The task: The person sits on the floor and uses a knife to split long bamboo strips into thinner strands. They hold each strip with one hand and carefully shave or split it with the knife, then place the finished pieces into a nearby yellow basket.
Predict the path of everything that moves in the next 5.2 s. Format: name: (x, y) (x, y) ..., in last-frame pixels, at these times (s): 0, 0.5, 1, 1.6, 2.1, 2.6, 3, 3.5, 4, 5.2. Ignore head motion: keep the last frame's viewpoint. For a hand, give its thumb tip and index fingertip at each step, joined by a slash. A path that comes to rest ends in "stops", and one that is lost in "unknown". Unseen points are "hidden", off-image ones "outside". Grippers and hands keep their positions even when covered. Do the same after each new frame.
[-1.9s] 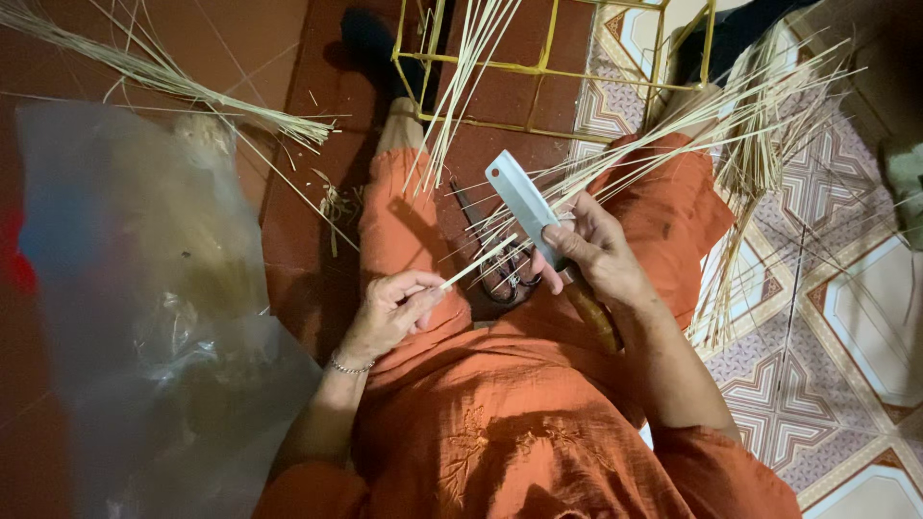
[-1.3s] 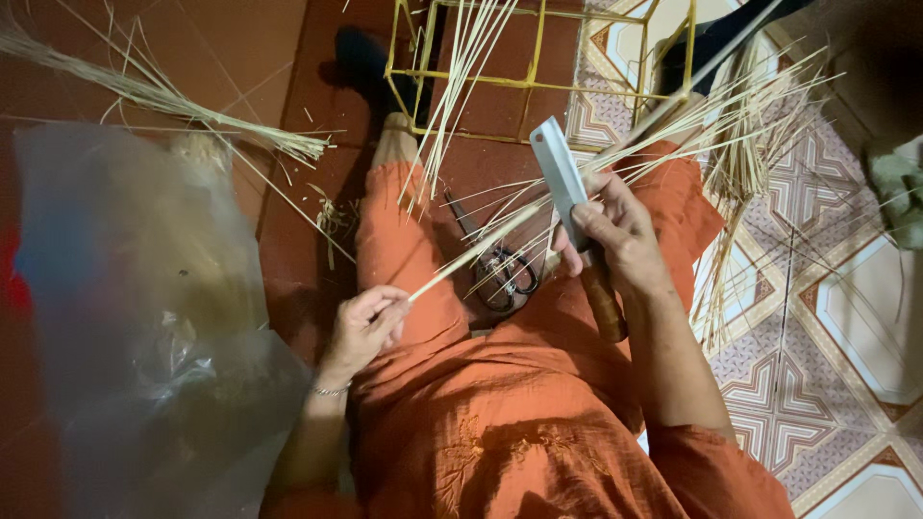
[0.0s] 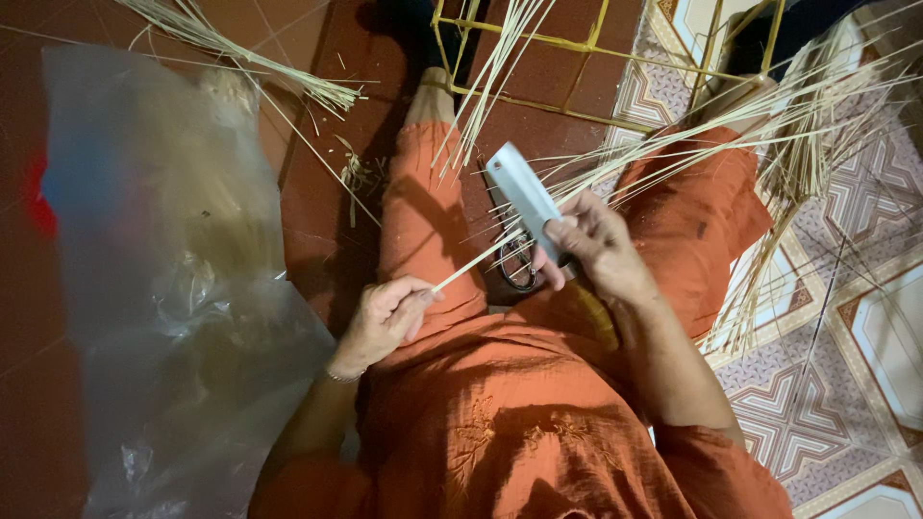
cleaver knife with wooden handle: (555, 242) (583, 217) (533, 251) (551, 235) (601, 197) (659, 153) (729, 116) (743, 148) (546, 227) (499, 274)
thin bamboo strip: (584, 187) (617, 165) (576, 179) (592, 164) (598, 161) (584, 168) (537, 186) (539, 130) (552, 156) (553, 174)
left hand: (426, 295)/(439, 298) (386, 310)/(400, 314) (443, 303)/(451, 296) (417, 301)/(420, 298) (391, 315)/(395, 312) (356, 304)/(362, 304) (335, 299)/(341, 299) (380, 275)/(384, 271) (498, 219)/(497, 209) (463, 271)/(466, 271)
right hand: (554, 223)/(548, 221) (584, 198)/(584, 192) (528, 233)/(530, 233) (545, 213)/(549, 210) (598, 172)/(601, 168) (661, 120)/(663, 120) (739, 82)/(740, 84) (739, 143)/(734, 143) (538, 206)/(531, 185) (493, 259)/(488, 254)

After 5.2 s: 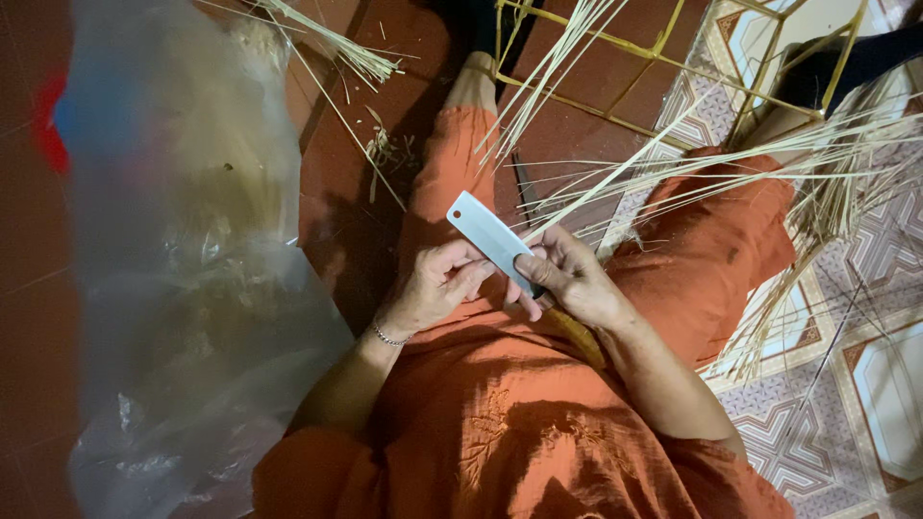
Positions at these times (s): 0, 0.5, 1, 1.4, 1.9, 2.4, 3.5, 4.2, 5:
cleaver knife with wooden handle: (525, 275) (556, 253) (557, 248) (520, 269) (509, 287) (555, 248) (575, 267) (607, 291) (632, 307)
thin bamboo strip: (598, 183) (596, 192) (597, 178) (584, 174) (578, 184) (568, 205) (565, 18) (520, 72) hidden
left hand: (487, 266)/(490, 267) (459, 281)/(464, 278) (455, 274)/(462, 278) (471, 274)/(470, 262) (470, 274)/(477, 283) (454, 291)/(460, 294) (501, 127)/(506, 128) (453, 161)/(444, 142) (503, 238)/(505, 236)
right hand: (523, 259)/(517, 253) (557, 235)/(553, 232) (554, 236)/(544, 214) (515, 255)/(503, 237) (504, 273)/(496, 262) (557, 233)/(556, 228) (576, 241)/(564, 210) (617, 263)/(606, 244) (652, 276)/(639, 256)

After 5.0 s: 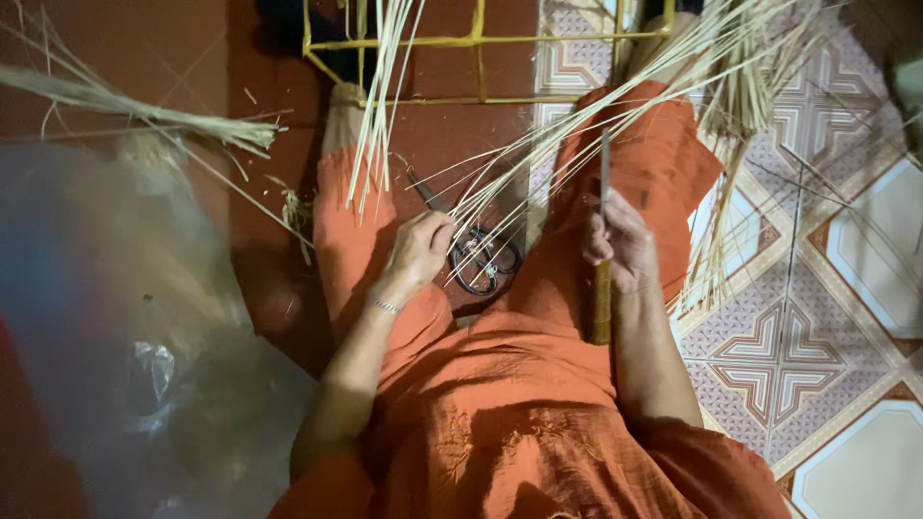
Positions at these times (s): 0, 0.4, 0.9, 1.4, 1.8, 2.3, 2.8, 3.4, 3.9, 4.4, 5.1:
cleaver knife with wooden handle: (603, 238) (579, 245) (552, 267) (675, 288) (699, 331) (706, 316) (644, 289) (546, 274) (525, 270) (550, 282) (754, 307)
thin bamboo strip: hidden hidden hidden hidden hidden hidden hidden (590, 149) (575, 170) (601, 185) (675, 308)
left hand: (455, 219)/(456, 216) (462, 226)/(467, 224) (487, 240)/(487, 234) (529, 248)/(536, 235) (494, 241)/(479, 227) (496, 228)/(496, 225) (497, 221)/(487, 237) (483, 259)/(494, 252) (444, 271)/(456, 272) (482, 301)/(488, 301) (509, 327)/(517, 327)
right hand: (610, 200)/(591, 185) (583, 217)/(565, 190) (544, 243)/(528, 207) (683, 262)/(677, 227) (708, 290)/(703, 263) (719, 286)/(723, 255) (654, 256)/(647, 229) (539, 246)/(519, 215) (515, 243)/(498, 225) (551, 267)/(531, 246) (775, 289)/(768, 278)

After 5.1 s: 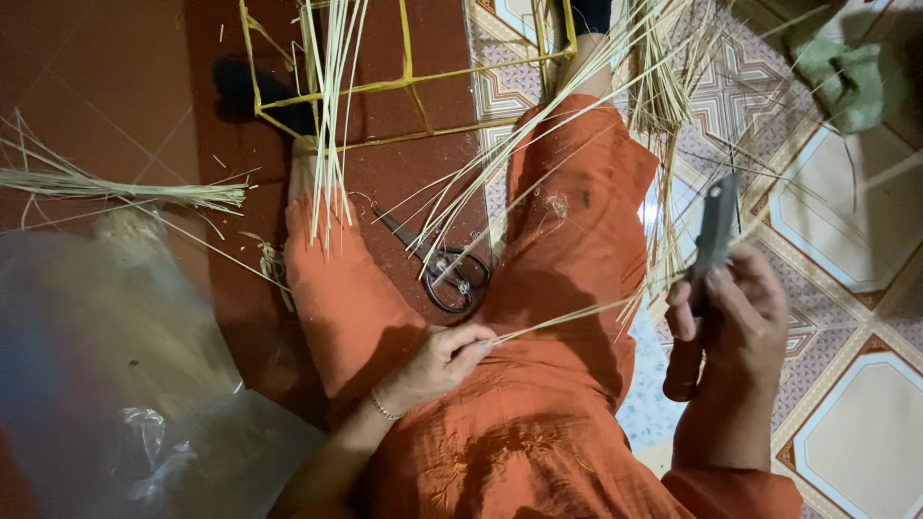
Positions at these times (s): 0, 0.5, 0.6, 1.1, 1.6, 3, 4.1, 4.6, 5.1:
cleaver knife with wooden handle: (702, 285) (661, 252) (646, 251) (592, 265) (616, 273) (478, 275) (521, 216) (484, 251) (530, 210)
thin bamboo strip: (635, 298) (626, 238) (619, 224) (556, 207) (535, 188) (501, 191) (499, 197) (508, 169) (464, 223)
left hand: (488, 343)/(496, 343) (444, 334)/(451, 332) (432, 331)/(441, 327) (429, 324)/(438, 323) (421, 313)/(425, 310) (394, 339)/(394, 316) (335, 353)/(345, 352) (389, 320)/(395, 311) (353, 335)/(360, 328)
right hand: (716, 266)/(709, 257) (668, 225)/(660, 206) (655, 223)/(651, 203) (590, 229)/(583, 204) (619, 248)/(610, 209) (466, 258)/(460, 253) (513, 195)/(511, 187) (475, 231)/(473, 227) (521, 189)/(519, 181)

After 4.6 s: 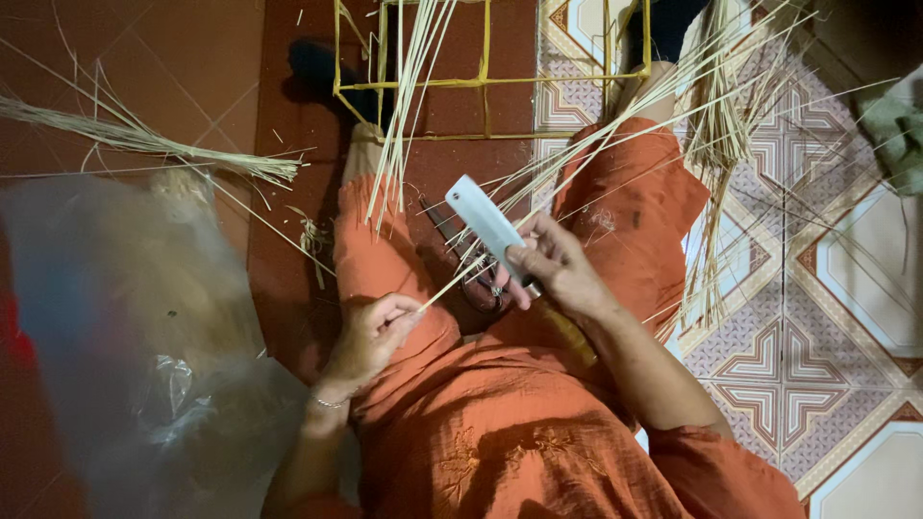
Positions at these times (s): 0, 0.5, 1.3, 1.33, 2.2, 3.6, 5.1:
cleaver knife with wooden handle: (521, 267) (572, 233) (516, 278) (520, 275) (517, 280) (521, 276) (564, 234)
thin bamboo strip: (555, 190) (503, 236) (307, 330) (286, 345) (576, 208) (558, 199) (543, 178)
left hand: (414, 319)/(420, 312) (376, 328)/(384, 322) (415, 268)/(445, 251) (411, 263)/(440, 247) (468, 258)/(468, 243) (454, 315)/(459, 310) (428, 315)/(437, 304)
right hand: (515, 246)/(513, 242) (567, 211)/(565, 204) (514, 249)/(502, 240) (517, 243)/(507, 234) (509, 256)/(497, 235) (515, 260)/(509, 262) (559, 216)/(541, 189)

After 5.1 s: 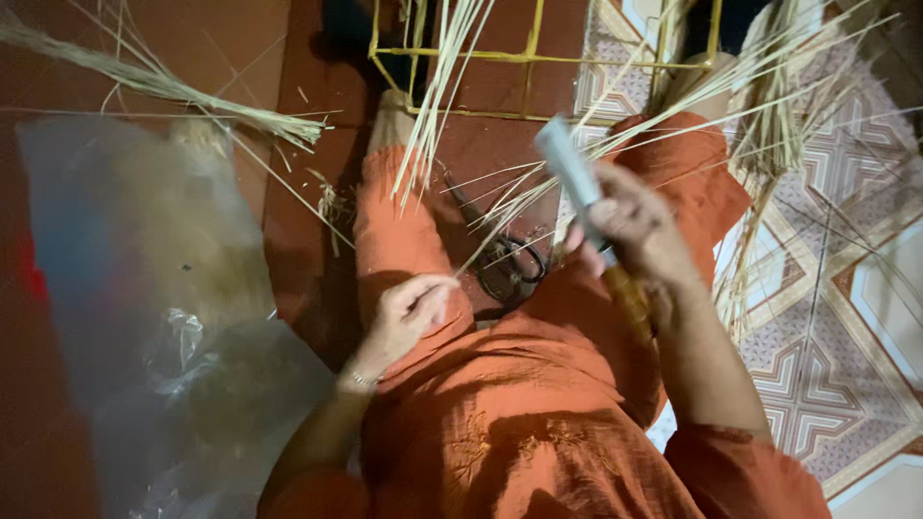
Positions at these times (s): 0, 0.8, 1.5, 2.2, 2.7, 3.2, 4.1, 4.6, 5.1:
cleaver knife with wooden handle: (594, 228) (563, 243) (561, 237) (608, 216) (688, 175) (527, 267) (581, 245) (539, 286) (571, 243)
thin bamboo strip: (577, 166) (554, 212) (558, 205) (533, 219) (494, 214) (529, 164) (518, 233) (529, 251) (516, 255)
left hand: (443, 295)/(453, 284) (426, 314)/(436, 313) (408, 330)/(417, 303) (377, 305)/(389, 307) (343, 306)/(356, 307) (436, 256)/(450, 258) (471, 289)/(480, 291) (479, 307)/(490, 312) (439, 327)/(454, 334)
right hand: (592, 208)/(576, 178) (558, 218)/(552, 213) (555, 219)/(555, 217) (607, 191)/(603, 185) (703, 148)/(703, 136) (524, 255)/(505, 216) (574, 219)/(560, 191) (532, 269)/(526, 263) (565, 224)/(564, 213)

